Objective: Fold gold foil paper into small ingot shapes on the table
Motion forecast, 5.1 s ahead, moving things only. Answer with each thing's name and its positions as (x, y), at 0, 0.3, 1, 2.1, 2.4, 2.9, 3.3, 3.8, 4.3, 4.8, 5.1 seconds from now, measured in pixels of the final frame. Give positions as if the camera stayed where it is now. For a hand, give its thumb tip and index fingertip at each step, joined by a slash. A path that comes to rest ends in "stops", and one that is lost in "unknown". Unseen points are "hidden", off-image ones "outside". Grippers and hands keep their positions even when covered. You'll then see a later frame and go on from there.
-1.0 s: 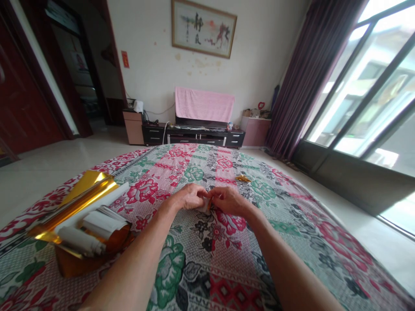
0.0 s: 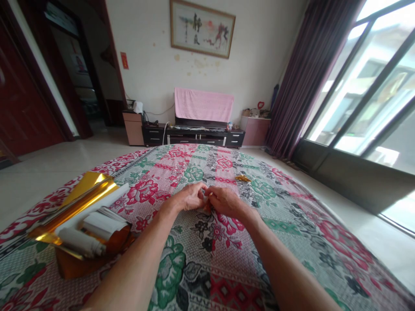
left hand: (205, 205)/(209, 194) (204, 203)/(208, 192) (207, 206)/(209, 197) (198, 202)/(199, 201) (201, 196)/(204, 198) (201, 202)/(204, 202) (204, 206)/(204, 202) (204, 206)/(204, 203) (205, 207)/(204, 203) (205, 206)/(204, 203) (203, 203)/(205, 203)
right hand: (213, 197)/(205, 198) (212, 198)/(207, 194) (213, 200)/(207, 201) (210, 200)/(209, 202) (212, 199)/(212, 200) (213, 199)/(212, 199) (212, 200)/(210, 202) (213, 199)/(212, 202) (218, 198)/(214, 199) (212, 199)/(205, 198) (212, 200)/(205, 198)

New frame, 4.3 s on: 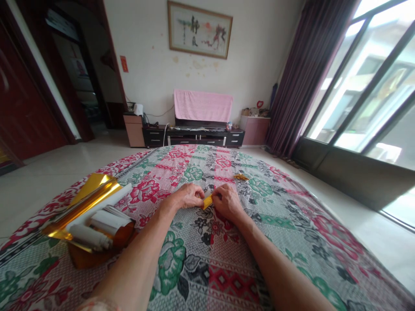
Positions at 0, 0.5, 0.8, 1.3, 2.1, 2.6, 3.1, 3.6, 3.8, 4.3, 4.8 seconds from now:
right hand: (217, 196)/(213, 197) (211, 197)/(205, 196) (211, 198)/(205, 197) (209, 208)/(204, 208) (208, 205)/(206, 209) (207, 201)/(207, 206) stops

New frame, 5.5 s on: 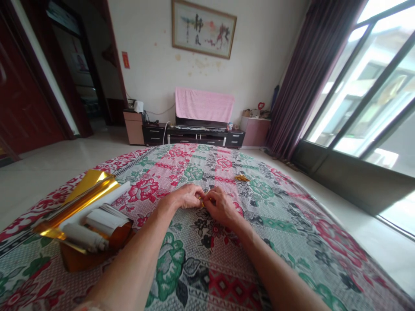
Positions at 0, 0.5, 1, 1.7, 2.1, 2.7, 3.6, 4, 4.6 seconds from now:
small gold foil paper piece: (202, 202) (206, 202) (206, 201) (205, 196) (205, 195) (207, 195) (208, 195) (208, 195) (212, 196)
left hand: (200, 205)/(204, 201) (201, 205)/(204, 201) (201, 205)/(204, 201) (198, 194)/(200, 195) (199, 193)/(200, 190) (197, 191)/(206, 184) (203, 192)/(205, 196) (205, 198)/(210, 199) (210, 196)/(208, 201)
right hand: (207, 200)/(204, 203) (207, 202)/(205, 202) (209, 202)/(207, 201) (208, 199)/(210, 199) (213, 198)/(211, 201) (220, 201)/(211, 199) (216, 200)/(213, 204) (216, 196)/(214, 201) (222, 199)/(214, 201)

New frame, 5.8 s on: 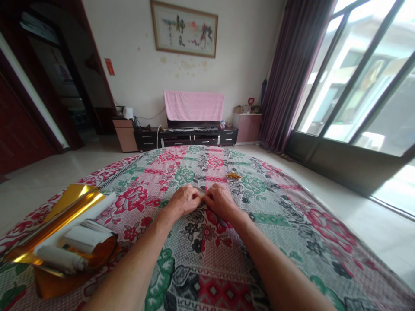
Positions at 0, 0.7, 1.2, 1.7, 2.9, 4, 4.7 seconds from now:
right hand: (206, 196)/(208, 200) (205, 196)/(207, 200) (205, 196)/(207, 200) (206, 197)/(207, 200) (209, 191)/(206, 187) (206, 199)/(201, 200) (209, 202)/(201, 205)

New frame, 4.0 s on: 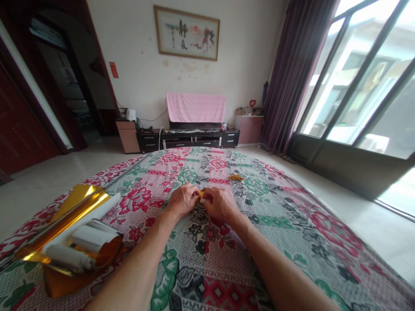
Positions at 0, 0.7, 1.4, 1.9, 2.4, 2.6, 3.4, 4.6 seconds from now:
left hand: (197, 195)/(199, 196) (199, 199)/(203, 203) (198, 196)/(203, 201) (199, 197)/(202, 200) (199, 197)/(202, 201) (199, 198)/(203, 200) (197, 202)/(202, 208) (201, 202)/(201, 207)
right hand: (209, 200)/(204, 201) (212, 204)/(204, 206) (209, 198)/(207, 203) (206, 195)/(205, 199) (206, 195)/(204, 199) (206, 196)/(205, 198) (208, 195)/(208, 197) (214, 192)/(207, 186)

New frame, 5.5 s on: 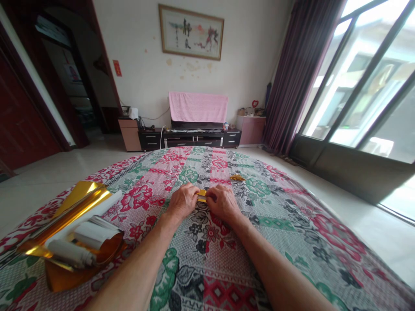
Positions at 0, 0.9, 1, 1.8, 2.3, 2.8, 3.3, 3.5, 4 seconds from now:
right hand: (209, 198)/(207, 197) (208, 204)/(204, 200) (208, 204)/(204, 200) (208, 204)/(200, 200) (206, 204)/(200, 204) unknown

